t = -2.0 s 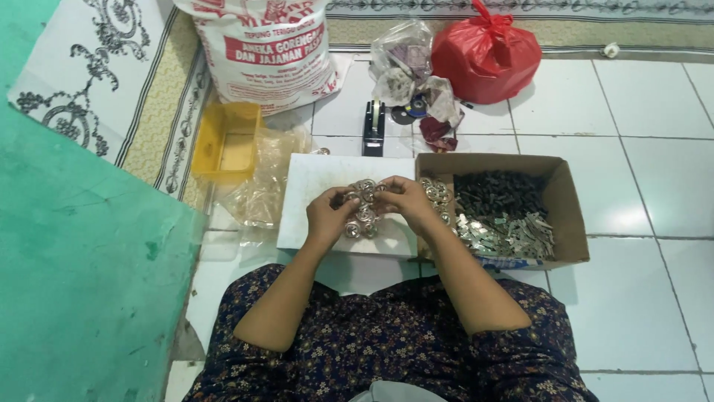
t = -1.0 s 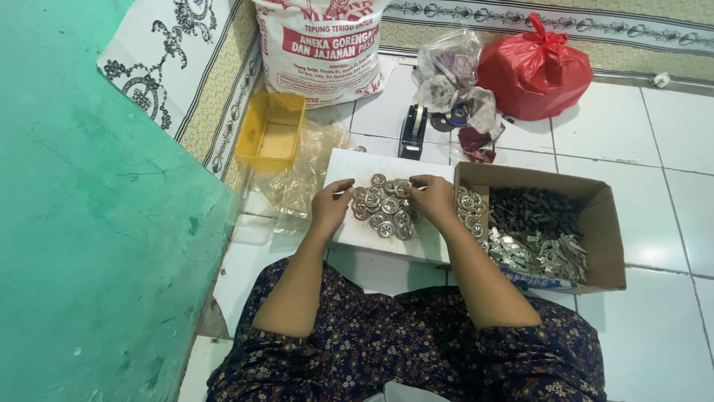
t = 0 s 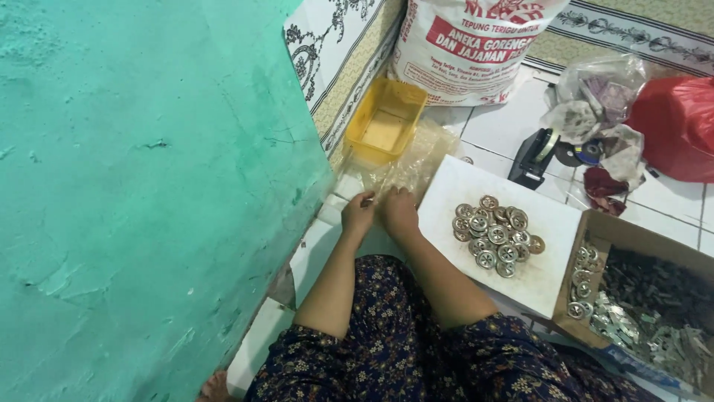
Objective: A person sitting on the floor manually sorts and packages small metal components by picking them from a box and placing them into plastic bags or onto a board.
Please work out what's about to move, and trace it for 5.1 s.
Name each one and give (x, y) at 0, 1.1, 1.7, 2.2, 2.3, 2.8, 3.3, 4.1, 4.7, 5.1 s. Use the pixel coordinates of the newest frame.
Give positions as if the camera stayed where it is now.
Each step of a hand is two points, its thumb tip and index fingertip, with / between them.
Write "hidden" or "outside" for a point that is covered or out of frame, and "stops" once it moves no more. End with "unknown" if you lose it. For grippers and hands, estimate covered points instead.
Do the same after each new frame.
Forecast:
small clear plastic bag: (387, 182) (391, 209) (495, 223) (458, 212) (450, 208) (459, 220) (450, 219) (473, 211) (472, 219) (475, 216)
left hand: (373, 203)/(372, 195) (383, 179)/(378, 181) (499, 230)/(511, 222) (435, 233)/(432, 229) (439, 235)/(435, 231) (453, 230)/(448, 207) (433, 215)/(435, 205) (469, 239)/(488, 247) (461, 230)/(470, 209) (473, 234)/(477, 207)
right hand: (388, 204)/(394, 194) (395, 249)/(393, 252) (516, 228)/(517, 214) (472, 248)/(481, 238) (470, 251)/(474, 239) (477, 229)/(480, 218) (469, 231)/(480, 192) (488, 216)/(508, 186) (496, 273)/(482, 236) (494, 250)/(489, 243)

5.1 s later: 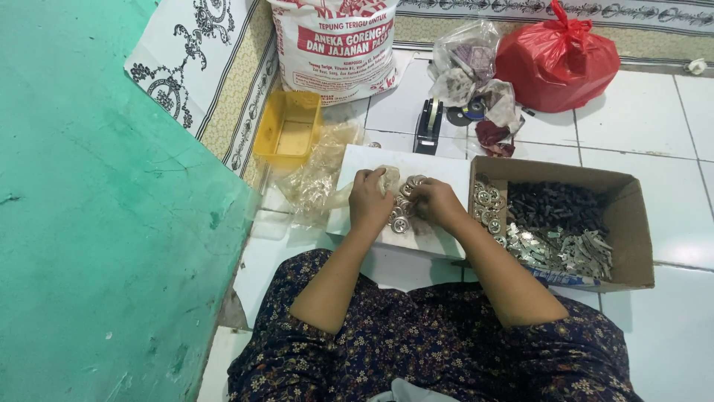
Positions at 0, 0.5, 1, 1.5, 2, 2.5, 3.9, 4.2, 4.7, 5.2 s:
small clear plastic bag: (385, 180) (389, 166) (384, 149) (390, 174) (377, 161) (380, 161) (383, 172) (386, 175) (380, 163) (385, 165)
bunch of round silver metal discs: (406, 203) (408, 202) (408, 202) (403, 207) (401, 201) (401, 201) (395, 212) (404, 211) (403, 203) (403, 203)
left hand: (387, 196)/(384, 171) (395, 175)/(387, 148) (388, 164)/(380, 143) (390, 190)/(386, 162) (381, 178)/(375, 151) (377, 173)/(373, 145) (378, 185)/(375, 158) (382, 187)/(378, 162) (374, 172)/(368, 162) (385, 160)/(380, 149)
right hand: (417, 206)/(411, 201) (399, 163)/(399, 152) (386, 161)/(384, 129) (417, 208)/(408, 180) (420, 189)/(418, 181) (407, 168)/(406, 157) (398, 213)/(397, 192) (410, 205)/(404, 193) (424, 166)/(420, 152) (395, 153)/(392, 138)

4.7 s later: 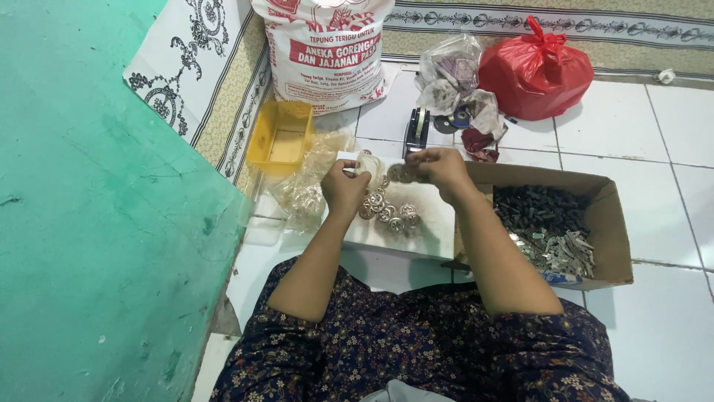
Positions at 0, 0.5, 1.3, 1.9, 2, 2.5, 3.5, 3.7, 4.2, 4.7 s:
small clear plastic bag: (370, 170) (376, 171) (363, 179) (362, 186) (362, 185) (361, 169) (373, 167) (373, 162) (367, 172) (359, 175)
left hand: (365, 179)/(359, 169) (376, 166)/(370, 156) (357, 141)/(358, 136) (355, 152)/(360, 139) (344, 153)/(352, 147) (351, 177)/(358, 154) (367, 171)/(364, 171) (361, 165)/(360, 161) (365, 159)/(362, 151) (346, 146)/(344, 140)
right hand: (413, 172)/(409, 158) (385, 160)/(382, 145) (371, 153)/(364, 135) (378, 165)/(355, 121) (376, 161)/(352, 121) (388, 181)/(382, 165) (407, 188)/(408, 179) (417, 156)/(422, 147) (371, 152)/(376, 124) (372, 156)/(364, 148)

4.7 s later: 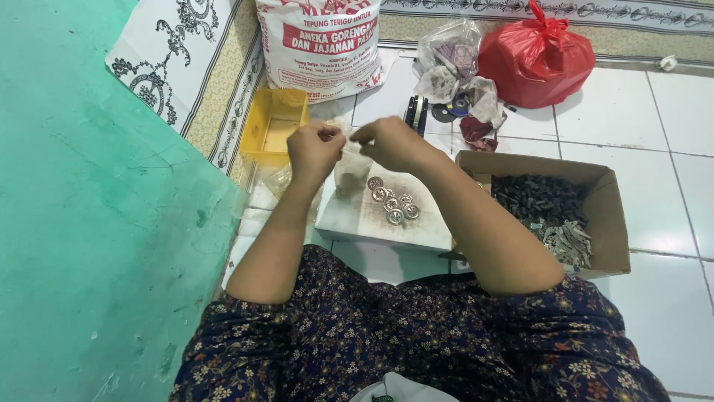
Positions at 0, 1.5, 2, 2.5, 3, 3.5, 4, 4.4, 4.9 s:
small clear plastic bag: (353, 170) (351, 170) (368, 174) (366, 179) (356, 170) (360, 170) (368, 173) (345, 163) (342, 163)
bunch of round silver metal discs: (394, 203) (398, 212) (412, 215) (413, 218) (411, 214) (411, 214) (389, 144) (353, 181) (349, 176)
left hand: (339, 140)/(337, 134) (325, 145)/(324, 141) (366, 164)/(356, 147) (373, 161)/(362, 141) (336, 141)/(325, 130) (351, 149)/(338, 137) (365, 161)/(354, 143) (314, 135)/(301, 126) (306, 131)/(293, 125)
right hand: (366, 150)/(358, 143) (403, 214)/(392, 193) (406, 207)/(405, 193) (381, 162)/(375, 139) (409, 214)/(394, 192) (412, 228)/(407, 217) (377, 154)/(380, 134) (385, 143)/(382, 131) (399, 172)/(396, 172)

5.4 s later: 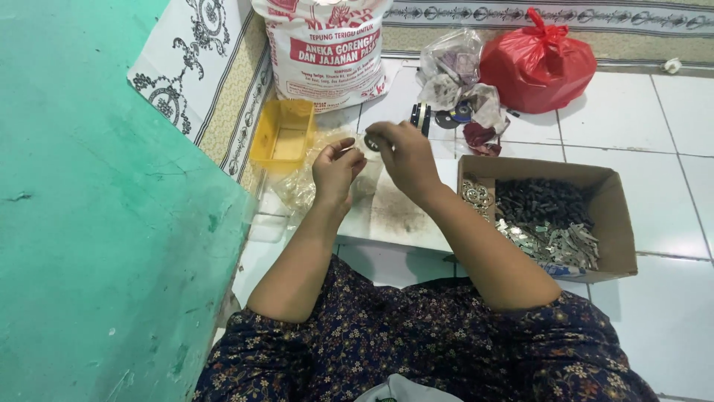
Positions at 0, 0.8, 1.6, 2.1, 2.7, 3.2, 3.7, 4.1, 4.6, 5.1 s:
small clear plastic bag: (365, 173) (407, 197) (411, 203) (408, 206) (393, 199) stops
bunch of round silver metal discs: (373, 195) (397, 218) (403, 219) (403, 224) (393, 217) stops
left hand: (362, 154)/(351, 141) (404, 229)/(384, 196) (407, 210)/(391, 204) (408, 227)/(391, 205) (393, 222)/(373, 206) (392, 232)/(382, 208) (393, 182)/(376, 171) (388, 164)/(377, 168) (407, 187)/(395, 184) (391, 179)/(384, 175)
right hand: (377, 137)/(368, 130) (422, 167)/(428, 170) (427, 171)/(430, 171) (424, 171)/(427, 165) (414, 176)/(420, 157) (404, 202)/(399, 196) (401, 175)/(403, 169) (399, 167)/(402, 167) (405, 158)/(407, 147) (406, 160)/(410, 151)

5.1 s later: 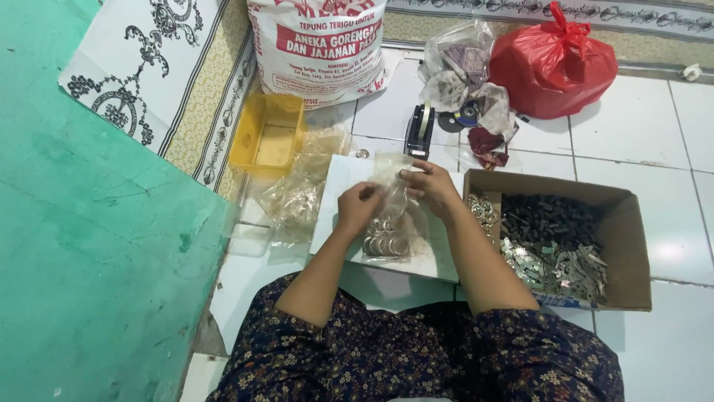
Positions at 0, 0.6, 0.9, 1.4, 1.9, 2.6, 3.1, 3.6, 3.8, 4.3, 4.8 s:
left hand: (385, 194)/(377, 188) (369, 186)/(369, 179) (365, 182)/(366, 173) (386, 182)/(366, 170) (384, 157)/(378, 153) (369, 183)/(370, 174) (388, 199)/(377, 174) (370, 175)/(366, 170) (373, 176)/(369, 167) (360, 184)/(370, 185) (377, 192)/(371, 177)
right hand: (401, 175)/(406, 163) (397, 181)/(396, 175) (397, 184)/(398, 170) (395, 183)/(398, 177) (398, 178)/(401, 174) (404, 181)/(400, 175) (402, 150)/(405, 144) (392, 172)/(394, 164) (394, 176)/(392, 165) (399, 157)/(395, 158) (384, 188)/(387, 173)

